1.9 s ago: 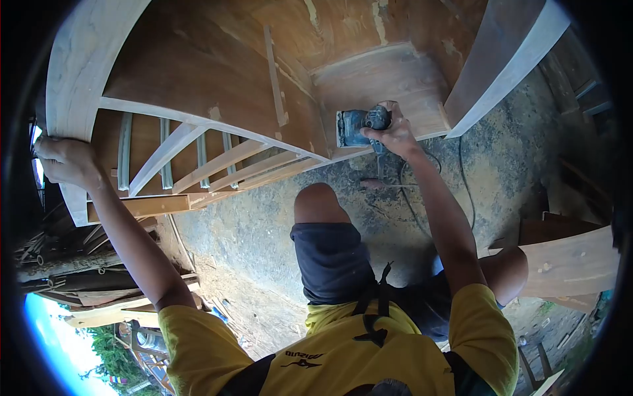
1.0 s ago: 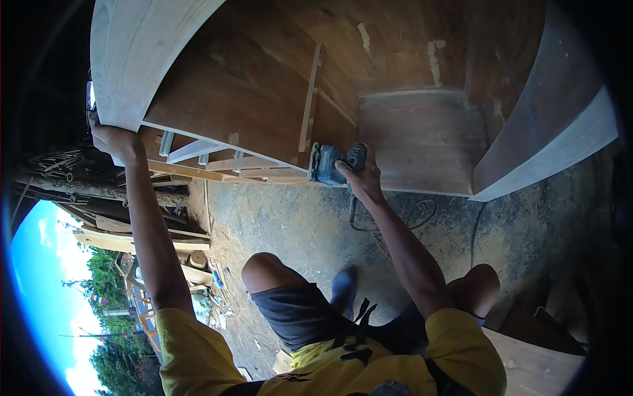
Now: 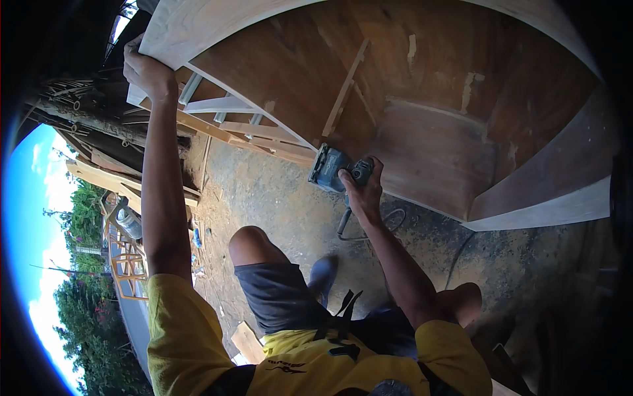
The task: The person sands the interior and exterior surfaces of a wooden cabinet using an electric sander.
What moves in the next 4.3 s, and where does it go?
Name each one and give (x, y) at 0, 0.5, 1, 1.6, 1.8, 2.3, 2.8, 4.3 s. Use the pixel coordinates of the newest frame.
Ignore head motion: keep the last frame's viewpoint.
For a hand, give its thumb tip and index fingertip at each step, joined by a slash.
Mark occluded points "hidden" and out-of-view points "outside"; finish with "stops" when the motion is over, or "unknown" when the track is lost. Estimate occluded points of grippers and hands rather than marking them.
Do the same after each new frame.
blue electric palm sander: (338, 169) (332, 162) (291, 117) (268, 71) (248, 59) (299, 112) (313, 130) (314, 124)
right hand: (342, 172)/(367, 157) (338, 163)/(363, 152) (294, 127)/(327, 84) (279, 90)/(294, 33) (252, 70)/(263, 23) (304, 130)/(320, 74) (312, 145)/(337, 100) (318, 126)/(343, 118)

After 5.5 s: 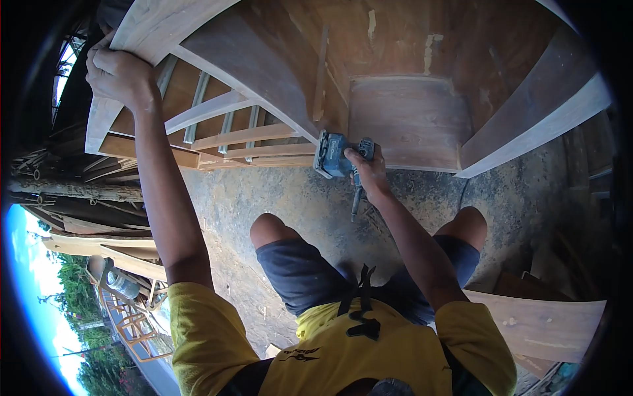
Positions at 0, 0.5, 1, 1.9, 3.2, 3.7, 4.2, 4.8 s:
blue electric palm sander: (342, 155) (355, 140) (355, 143) (338, 147) (264, 3) (252, 23) (255, 30) (292, 52)
left hand: (101, 52)/(119, 31) (97, 56)/(101, 51) (95, 58)/(101, 48) (97, 52)/(113, 38) (94, 53)/(116, 38) stops
right hand: (348, 149)/(359, 147) (359, 133)/(363, 133) (358, 140)/(364, 137) (343, 146)/(359, 135) outside outside (268, 28)/outside (298, 64)/(310, 13)

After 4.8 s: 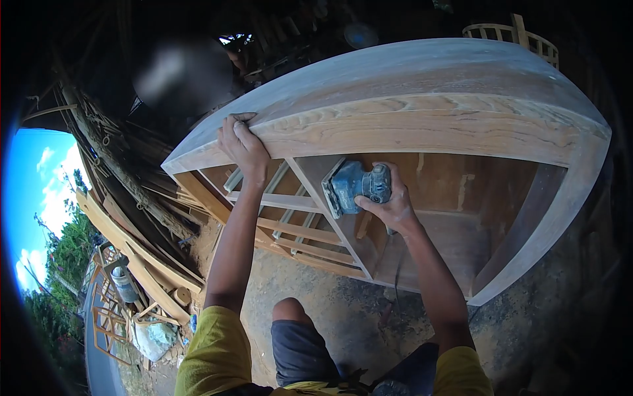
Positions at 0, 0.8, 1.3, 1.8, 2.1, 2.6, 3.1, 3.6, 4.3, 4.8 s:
blue electric palm sander: (355, 186) (366, 212) (357, 221) (362, 234) (364, 182) (372, 172) (356, 131) (376, 167) (369, 140) (393, 152)
left hand: (240, 123)/(251, 117) (240, 124)/(253, 117) (240, 123)/(252, 118) (240, 123)/(251, 117) (240, 123)/(252, 115) (244, 109)/(250, 101) (242, 114)/(234, 102) (236, 110)/(239, 101) (236, 113)/(222, 103) (249, 109)/(260, 108)
right hand: (356, 196)/(372, 160) (373, 202)/(381, 205) (364, 213)/(376, 212) (369, 224)/(381, 223) (369, 176)/(380, 174) (373, 178)/(389, 153) (358, 118)/(375, 73) (374, 177)/(385, 145) (371, 151)/(378, 119) (351, 120)/(357, 86)

